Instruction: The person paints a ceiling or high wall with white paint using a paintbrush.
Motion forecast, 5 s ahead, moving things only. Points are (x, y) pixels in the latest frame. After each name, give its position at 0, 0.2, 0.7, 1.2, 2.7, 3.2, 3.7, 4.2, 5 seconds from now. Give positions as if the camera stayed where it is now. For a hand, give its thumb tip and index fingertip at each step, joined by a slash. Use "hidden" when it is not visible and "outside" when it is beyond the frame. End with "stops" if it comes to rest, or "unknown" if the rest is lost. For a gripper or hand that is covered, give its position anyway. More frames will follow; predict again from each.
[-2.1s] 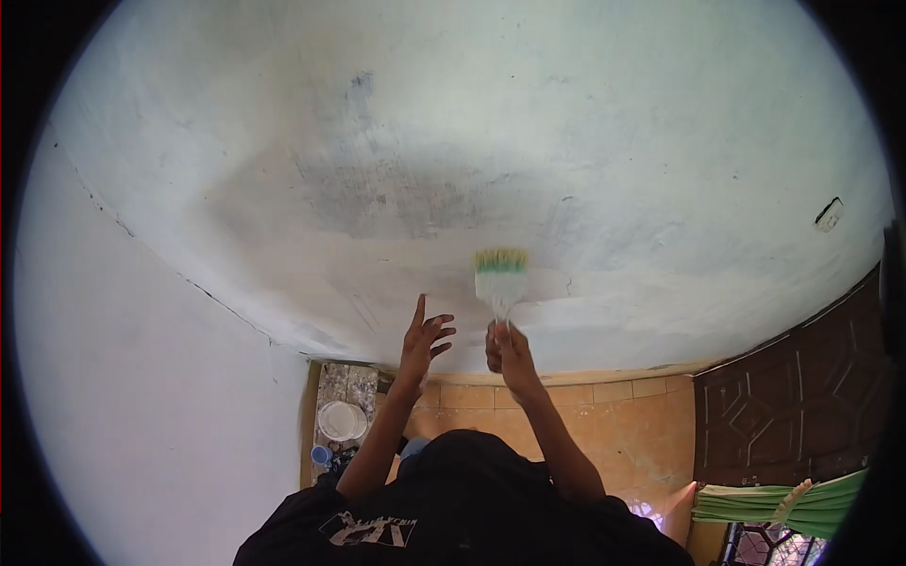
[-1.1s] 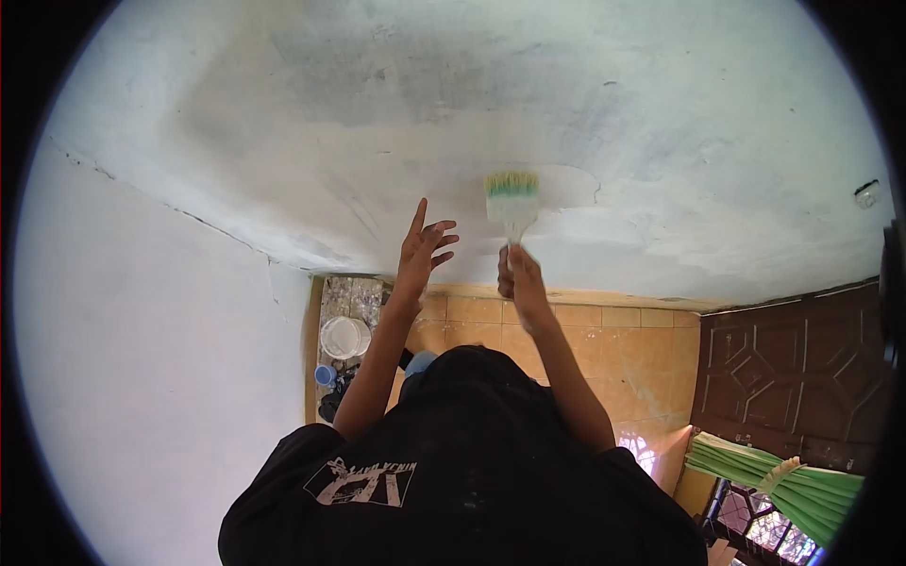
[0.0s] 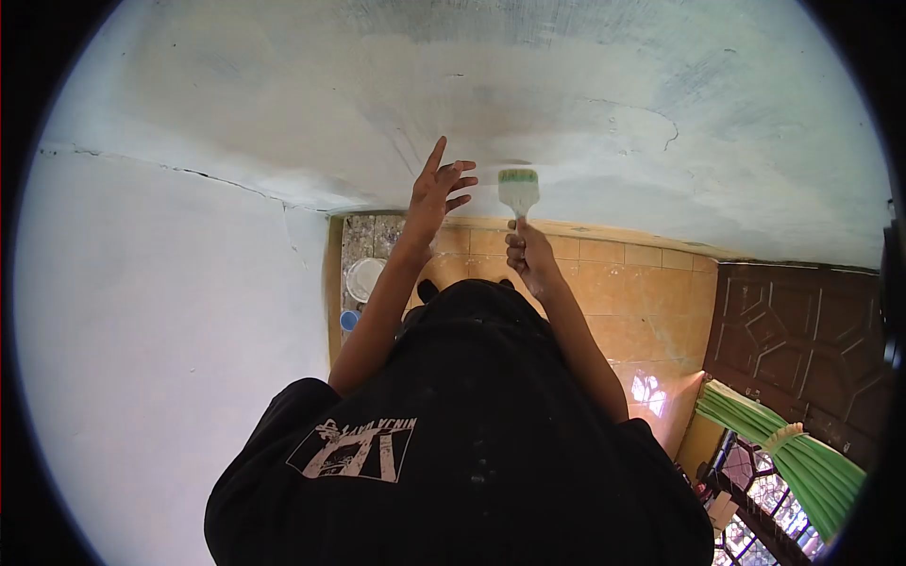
wide white paintbrush with green-yellow bristles: (520, 197) (530, 161) (516, 125) (451, 195) (293, 127) (370, 187) (266, 102) (393, 188) (418, 146)
left hand: (460, 164)/(444, 145) (454, 159)/(442, 140) (428, 164)/(418, 145) (382, 180)/(378, 158) unknown
right hand: (523, 214)/(510, 225) (539, 182)/(520, 197) (513, 160)/(494, 180) (454, 211)/(448, 230) (299, 177)/(303, 207) (372, 208)/(368, 227) (267, 161)/(272, 190) (396, 208)/(390, 225) (422, 177)/(410, 199)

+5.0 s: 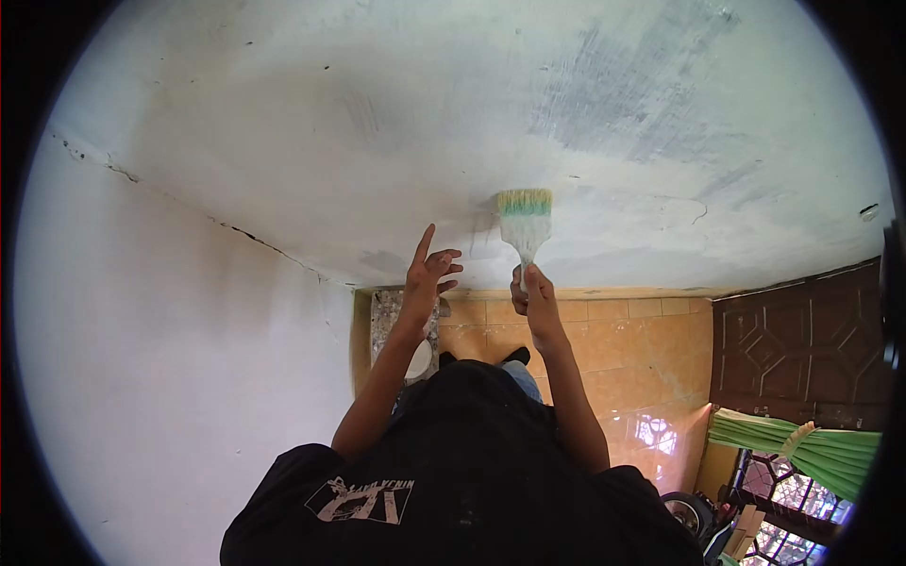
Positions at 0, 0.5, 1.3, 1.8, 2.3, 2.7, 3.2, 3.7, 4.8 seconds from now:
wide white paintbrush with green-yellow bristles: (525, 233) (540, 243) (553, 274) (683, 214) (597, 281) (685, 244) (631, 260) (669, 251) (663, 273)
left hand: (449, 255)/(432, 229) (467, 264)/(453, 239) (501, 263)/(486, 241) (558, 258)/(541, 240) (585, 256)/(564, 235) (594, 253)/(568, 230) (598, 264)/(574, 242) (611, 266)/(587, 245) (618, 272)/(598, 253)
right hand: (531, 263)/(516, 282) (548, 268)/(533, 287) (557, 292)/(546, 306) (682, 252)/(659, 268) (604, 296)/(598, 311) (696, 273)/(679, 295) (633, 279)/(624, 296) (675, 275)/(663, 288) (671, 293)/(658, 301)

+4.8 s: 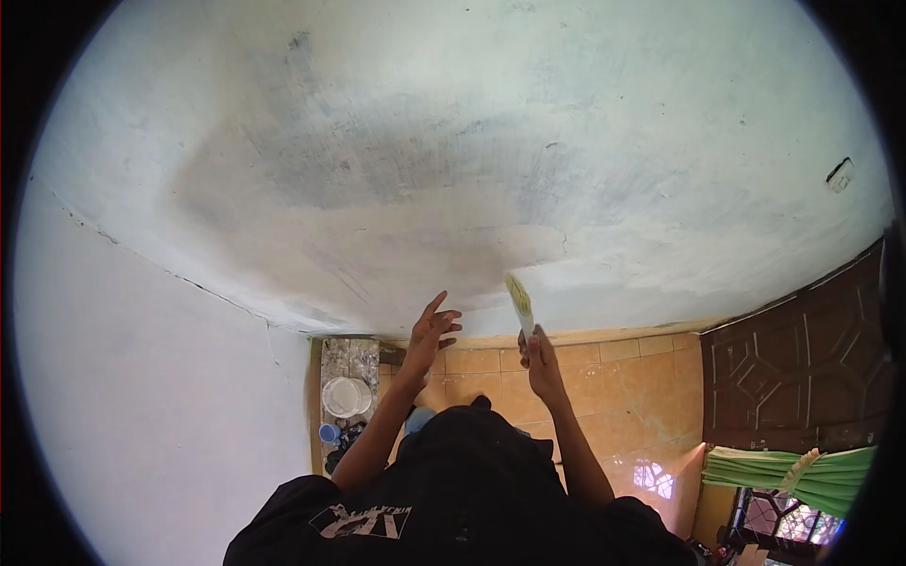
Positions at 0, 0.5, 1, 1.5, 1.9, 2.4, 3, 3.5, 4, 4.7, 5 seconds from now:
wide white paintbrush with green-yellow bristles: (524, 311) (541, 213) (518, 285) (470, 323) (391, 348) (312, 391) (334, 399) (339, 395) stops
left hand: (451, 315)/(446, 296) (459, 308)/(455, 291) (449, 322)/(452, 308) (415, 346)/(418, 331) (345, 375)/(351, 359) (294, 423)/(300, 413) (321, 420)/(317, 417) (331, 413)/(324, 411) stops
right hand: (534, 333)/(522, 343) (533, 241)/(526, 262) (519, 315)/(511, 329) (475, 354)/(471, 364) (397, 378)/(398, 386) (320, 415)/(329, 419) (345, 402)/(349, 391) stops

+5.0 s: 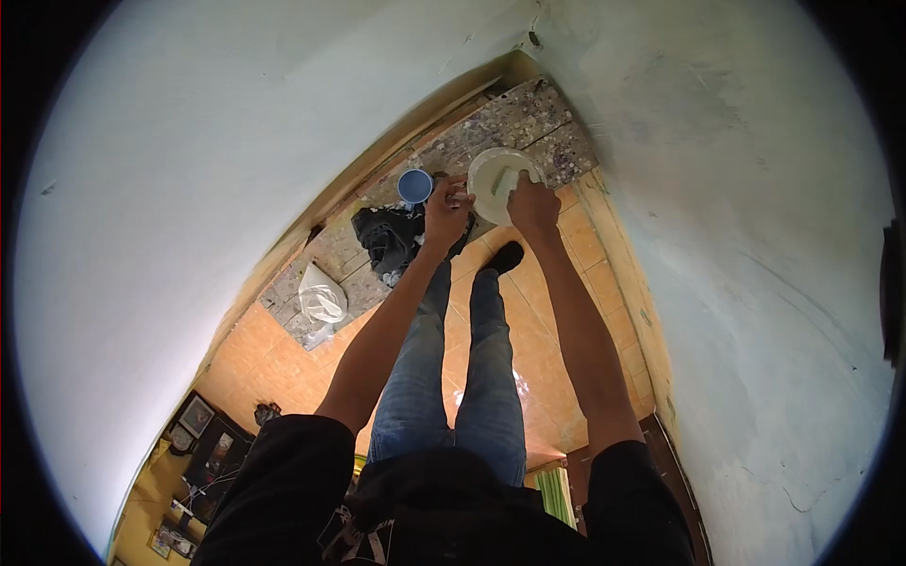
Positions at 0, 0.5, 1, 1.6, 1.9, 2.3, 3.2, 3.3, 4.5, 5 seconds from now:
wide white paintbrush with green-yellow bristles: (508, 184) (507, 181) (508, 181) (508, 180) (508, 180) (504, 183) (504, 174) (506, 186) (512, 185) (520, 210)
right hand: (514, 193)/(524, 183) (515, 192)/(524, 175) (515, 193)/(524, 175) (514, 191)/(525, 173) (511, 190)/(525, 180) (512, 194)/(524, 175) (514, 193)/(523, 183) (514, 192)/(523, 180) (524, 198)/(535, 189) (533, 231)/(544, 236)

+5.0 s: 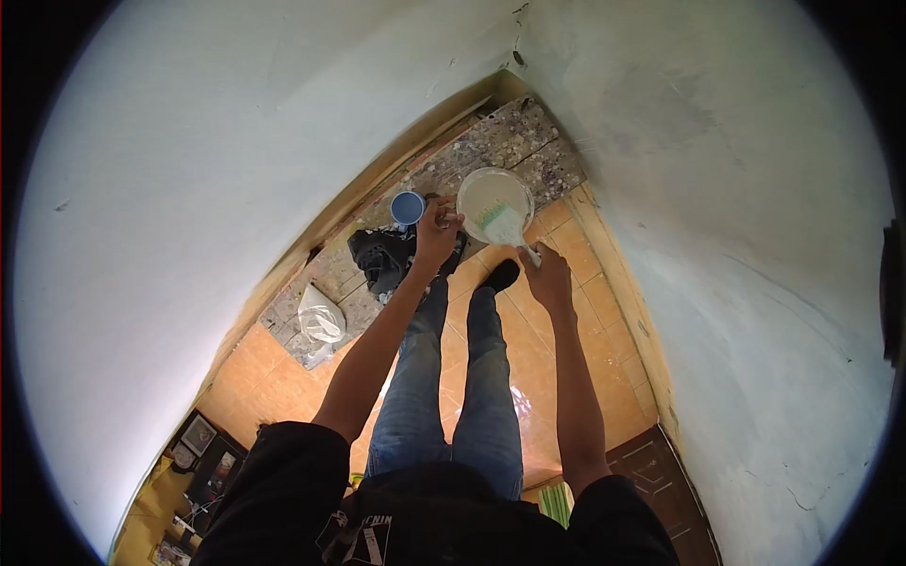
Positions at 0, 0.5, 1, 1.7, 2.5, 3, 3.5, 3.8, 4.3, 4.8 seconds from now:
wide white paintbrush with green-yellow bristles: (507, 228) (507, 223) (504, 224) (530, 232) (707, 524) hidden (760, 484) (746, 471) hidden hidden
left hand: (461, 217)/(453, 198) (461, 218)/(455, 199) (461, 219)/(454, 200) (451, 229)/(446, 216) (659, 428)/(672, 403) (702, 483)/(710, 463) (717, 462)/(722, 439) (731, 465)/(735, 444) (724, 465)/(727, 444) (727, 460)/(730, 439)
right hand: (521, 248)/(532, 252) (519, 248)/(525, 249) (516, 247)/(525, 253) (540, 270)/(532, 282) (677, 544)/(670, 532) unknown

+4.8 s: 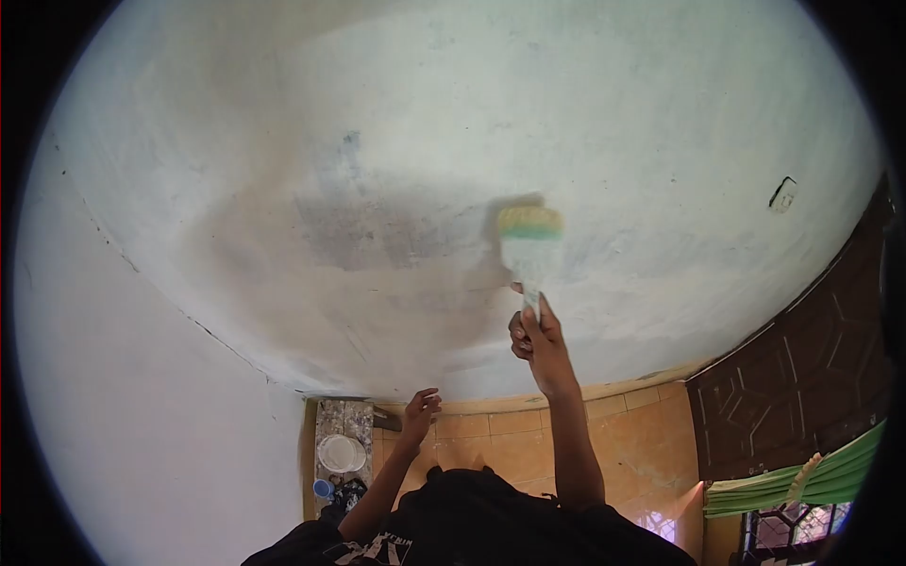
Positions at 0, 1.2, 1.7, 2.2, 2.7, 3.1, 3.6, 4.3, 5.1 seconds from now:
wide white paintbrush with green-yellow bristles: (531, 259) (518, 297) (503, 354) (573, 268) (549, 345) (604, 246) (543, 367) (605, 271) (618, 285)
left hand: (436, 398)/(437, 392) (453, 387)/(455, 381) (444, 400)/(448, 395) (475, 392)/(477, 387) (496, 385)/(495, 378) (512, 380)/(510, 373) (511, 387)/(508, 381) (526, 387)/(522, 381) (522, 390)/(519, 384)
right hand: (526, 304)/(513, 291) (512, 335)/(504, 351) (510, 381)/(498, 388) (577, 304)/(563, 322) (553, 366)/(544, 375) (615, 287)/(597, 301) (546, 383)/(540, 391) (609, 302)/(594, 316) (630, 322)/(616, 338)

